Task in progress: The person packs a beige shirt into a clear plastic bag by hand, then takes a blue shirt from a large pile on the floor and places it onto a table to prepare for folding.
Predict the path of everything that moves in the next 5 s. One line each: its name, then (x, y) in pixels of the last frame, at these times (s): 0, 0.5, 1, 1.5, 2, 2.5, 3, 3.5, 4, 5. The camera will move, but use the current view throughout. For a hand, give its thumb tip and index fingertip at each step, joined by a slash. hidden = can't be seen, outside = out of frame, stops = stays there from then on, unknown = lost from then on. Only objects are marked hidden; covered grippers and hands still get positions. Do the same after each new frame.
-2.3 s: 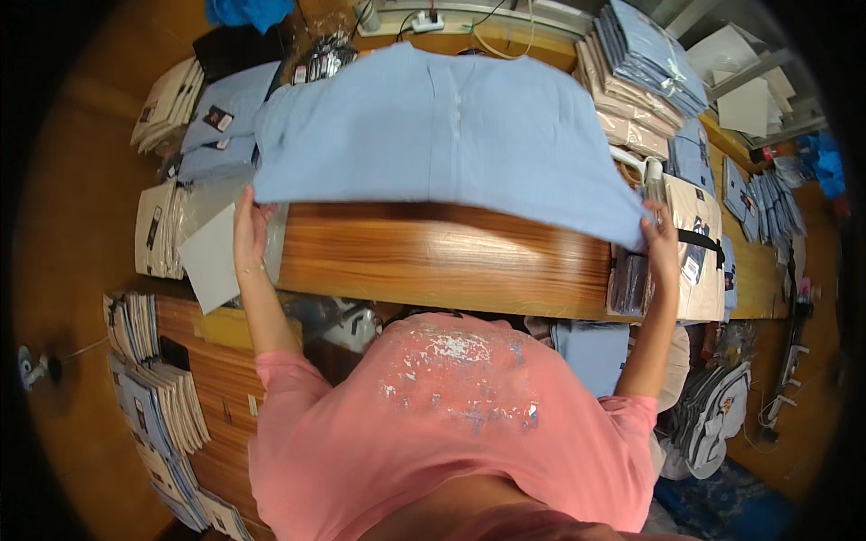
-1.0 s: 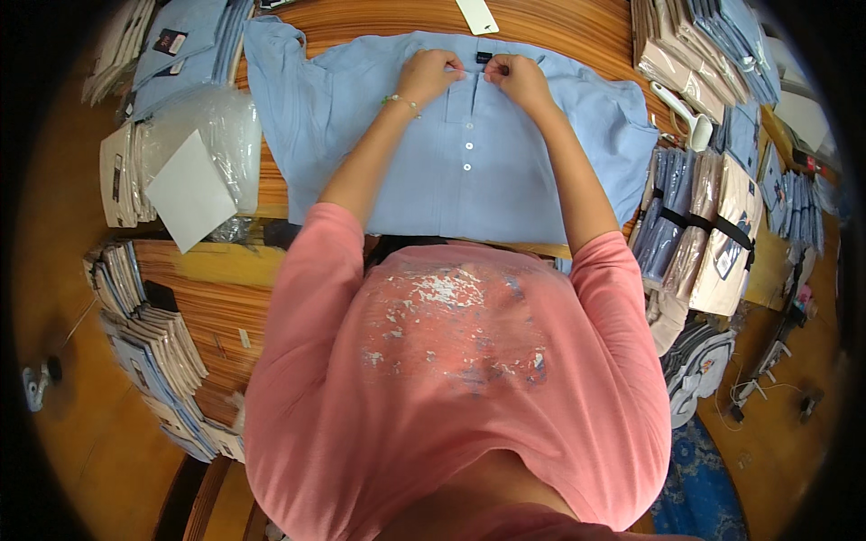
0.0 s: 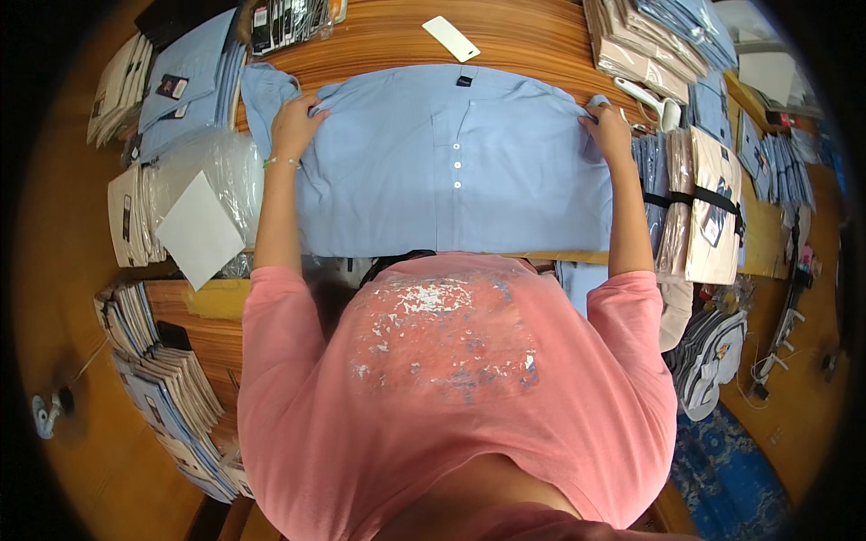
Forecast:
light blue shirt: (453, 165) (580, 51) (455, 89) (428, 108) (445, 126) (447, 95) (422, 100) (422, 100) (419, 119) (441, 141)
plastic bag of dark tags: (291, 20) (291, 20) (270, 18) (290, 15) (290, 15) (298, 11) outside outside (275, 11) (275, 11)

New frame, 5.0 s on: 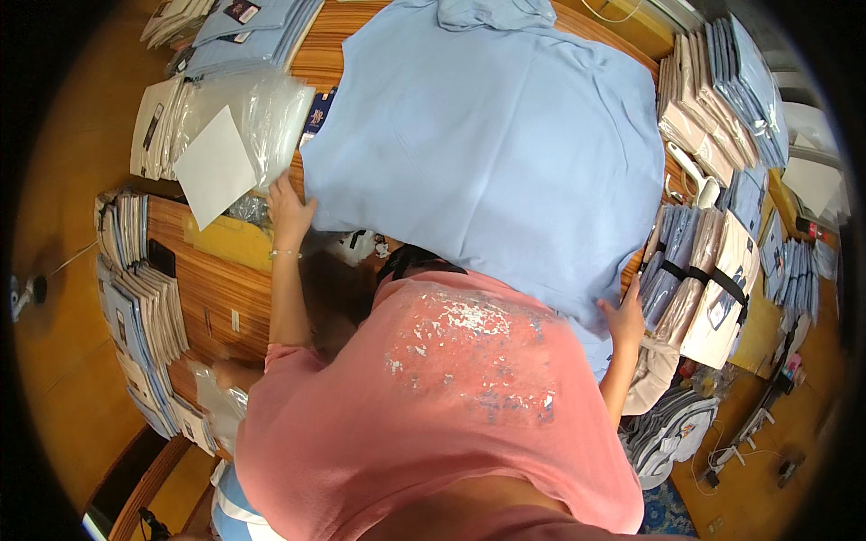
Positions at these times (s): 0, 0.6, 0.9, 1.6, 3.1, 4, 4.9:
light blue shirt: (487, 149) (470, 144) (467, 131) stops
cardboard folding sheet: (215, 166) (215, 166) (216, 165) hidden (421, 121) (412, 117) (420, 122)
stack of clear plastic bags: (250, 124) (250, 124) (250, 124) (216, 145) (217, 138) (228, 135) (231, 128)
left hand: (311, 184)/(295, 170) (352, 56)/(345, 30) (227, 206)/(224, 181) (177, 185)/(170, 182) (222, 138)/(203, 130) (245, 131)/(237, 123) (316, 114)/(303, 91)
right hand: (611, 290)/(636, 272) (593, 178)/(621, 161) (572, 179)/(588, 163) (303, 174)/(284, 145) (460, 125)/(471, 115) (459, 132)/(468, 106) (470, 137)/(476, 116)

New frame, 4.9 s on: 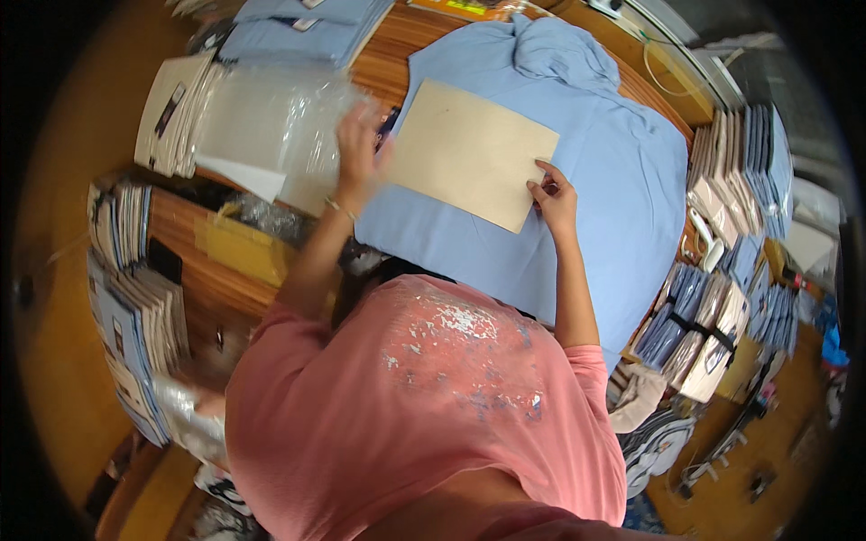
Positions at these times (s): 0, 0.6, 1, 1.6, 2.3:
light blue shirt: (530, 176) (530, 176) (530, 176) (535, 200) (551, 178)
cardboard folding sheet: (471, 153) (465, 146) (460, 147) (443, 147) (443, 147)
left hand: (392, 137)/(385, 109) (445, 206)/(443, 175) (444, 206)/(438, 177) (427, 240)/(440, 249) (450, 163)/(445, 138)
right hand: (531, 185)/(538, 165) (524, 183)/(528, 161) (523, 186)/(529, 161) (616, 337)/(640, 332) (668, 293)/(669, 282)

